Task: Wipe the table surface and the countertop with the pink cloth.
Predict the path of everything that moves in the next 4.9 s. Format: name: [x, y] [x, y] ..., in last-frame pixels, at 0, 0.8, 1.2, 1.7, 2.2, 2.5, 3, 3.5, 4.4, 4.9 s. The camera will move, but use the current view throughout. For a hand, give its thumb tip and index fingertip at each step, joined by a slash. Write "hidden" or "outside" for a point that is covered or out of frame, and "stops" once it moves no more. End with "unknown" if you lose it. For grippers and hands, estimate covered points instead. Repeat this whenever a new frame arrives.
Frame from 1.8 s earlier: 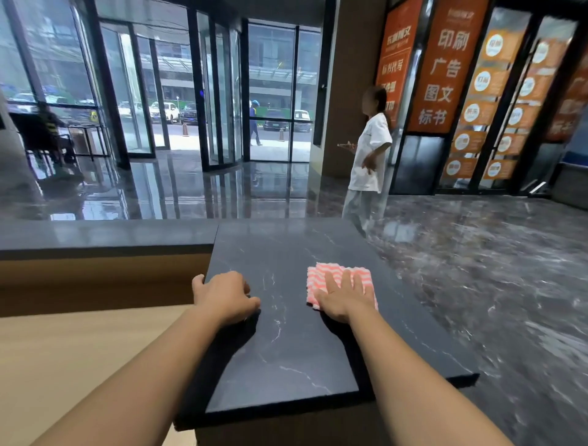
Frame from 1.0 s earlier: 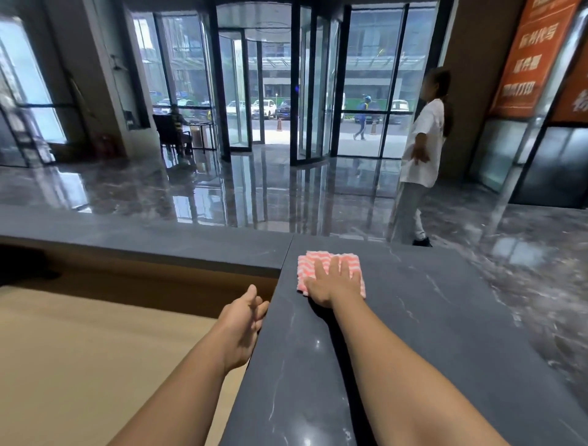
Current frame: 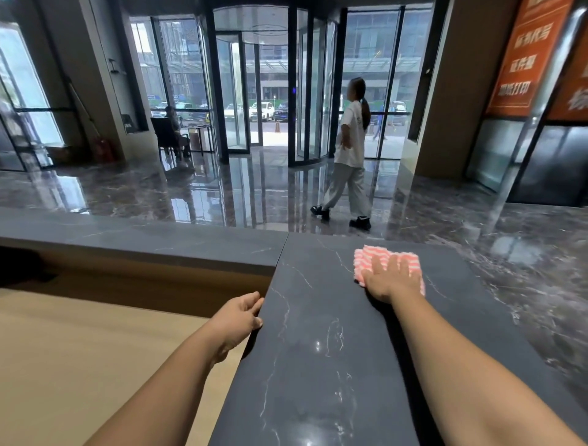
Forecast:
pink and white striped cloth: [388, 269] [332, 292] [388, 301] [273, 320] [386, 332] [376, 337] [268, 344] [431, 372] [306, 409] outside
left hand: [255, 327]/[255, 296] [248, 342]/[256, 303] [233, 375]/[248, 325] [223, 374]/[240, 358] [234, 373]/[232, 352] [234, 373]/[229, 352] [216, 323]/[250, 336] [219, 338]/[233, 351] [184, 352]/[223, 376] [174, 386]/[213, 394]
right hand: [368, 269]/[378, 254] [314, 298]/[322, 276] [361, 301]/[378, 280] [246, 334]/[261, 302] [360, 338]/[377, 312] [347, 336]/[368, 312] [233, 356]/[254, 319] [399, 379]/[418, 345] [279, 427]/[299, 374] outside/[442, 407]

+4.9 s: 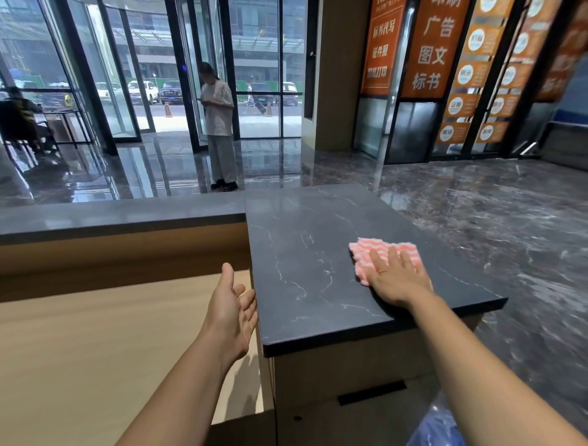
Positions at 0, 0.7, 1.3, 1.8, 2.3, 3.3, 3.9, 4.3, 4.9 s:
pink and white striped cloth: [386, 260] [322, 298] [385, 289] [268, 335] [268, 307] [255, 225] [257, 235] [264, 259] [271, 325]
left hand: [230, 265]/[243, 282] [246, 279]/[280, 287] [249, 306]/[268, 307] [219, 321]/[252, 323] [237, 280]/[276, 295] [247, 227]/[258, 225] [246, 239]/[260, 240] [252, 267]/[264, 276] [269, 323]/[273, 334]
right hand: [369, 265]/[374, 247] [311, 312]/[306, 282] [367, 297]/[368, 269] [262, 342]/[253, 324] [255, 312]/[251, 292] [249, 229]/[248, 213] [250, 240]/[249, 222] [254, 269]/[251, 246] [269, 335]/[255, 308]

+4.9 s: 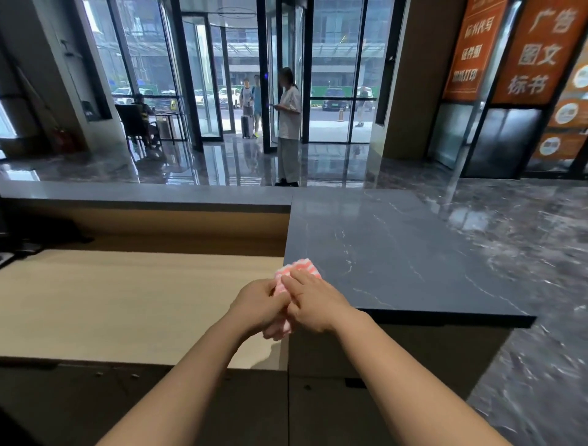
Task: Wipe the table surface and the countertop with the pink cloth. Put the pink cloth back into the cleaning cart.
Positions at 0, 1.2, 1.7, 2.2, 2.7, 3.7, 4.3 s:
pink and white striped cloth: [289, 292] [468, 301] [558, 313] outside outside hidden hidden
left hand: [287, 289]/[289, 300] [472, 311]/[456, 298] [541, 304]/[523, 308] outside outside unknown
right hand: [286, 299]/[280, 278] [477, 319]/[459, 284] [580, 340]/outside outside outside unknown

